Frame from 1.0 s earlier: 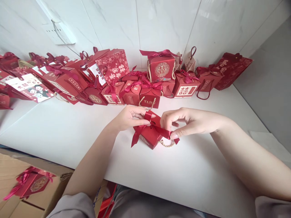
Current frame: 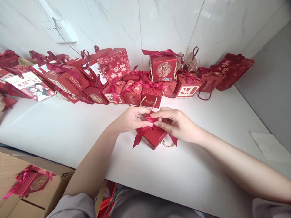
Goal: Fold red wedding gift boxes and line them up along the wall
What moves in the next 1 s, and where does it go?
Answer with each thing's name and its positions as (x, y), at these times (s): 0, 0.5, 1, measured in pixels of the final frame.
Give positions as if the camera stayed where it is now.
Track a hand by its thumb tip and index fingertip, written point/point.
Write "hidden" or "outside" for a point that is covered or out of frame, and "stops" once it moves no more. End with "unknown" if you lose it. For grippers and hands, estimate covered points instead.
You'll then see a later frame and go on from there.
left hand: (154, 125)/(157, 121) (155, 121)/(154, 127) (154, 121)/(155, 129)
right hand: (156, 123)/(148, 120) (154, 126)/(153, 119) (153, 126)/(156, 123)

